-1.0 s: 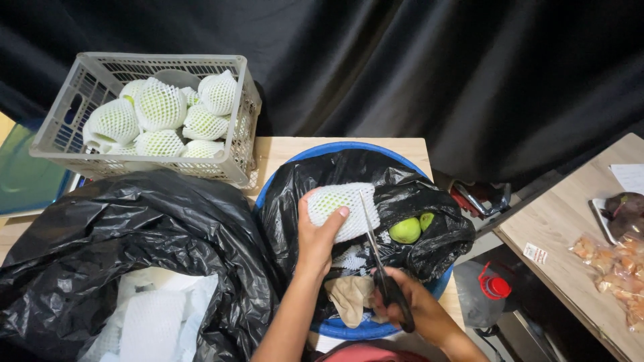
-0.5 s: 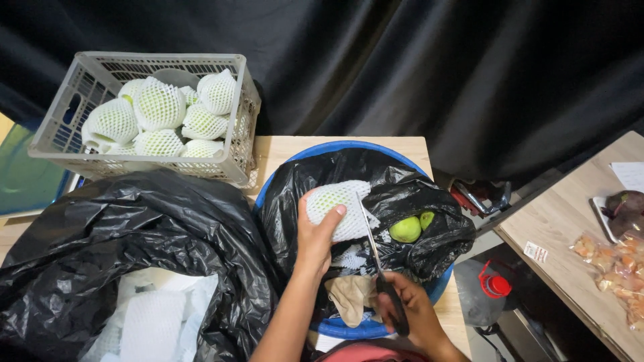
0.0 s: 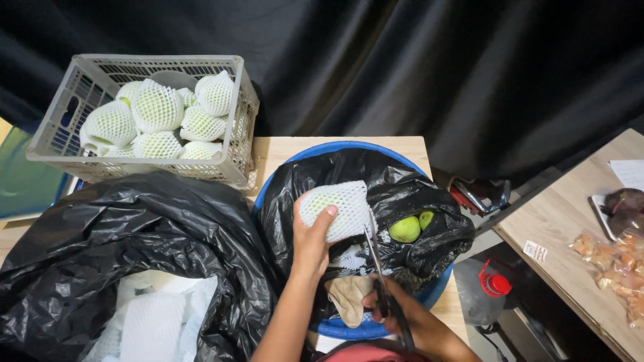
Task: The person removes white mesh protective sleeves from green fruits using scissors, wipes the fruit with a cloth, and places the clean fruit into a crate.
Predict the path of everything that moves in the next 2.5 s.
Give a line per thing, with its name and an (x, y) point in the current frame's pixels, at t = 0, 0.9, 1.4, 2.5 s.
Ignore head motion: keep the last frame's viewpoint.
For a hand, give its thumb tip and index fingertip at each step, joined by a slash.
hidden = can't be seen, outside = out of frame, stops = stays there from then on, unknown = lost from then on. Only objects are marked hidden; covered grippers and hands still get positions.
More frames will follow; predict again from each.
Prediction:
green fruit in white mesh sleeve: (335, 210) (347, 218) (344, 217) (324, 213)
black-handled scissors: (381, 281) (380, 259) (381, 263) (375, 287)
left hand: (332, 209)/(316, 193) (348, 220)/(331, 200) (347, 219)/(329, 199) (319, 214)/(310, 197)
right hand: (386, 317)/(369, 279) (380, 290)/(368, 257) (375, 291)/(371, 276) (362, 318)/(365, 282)

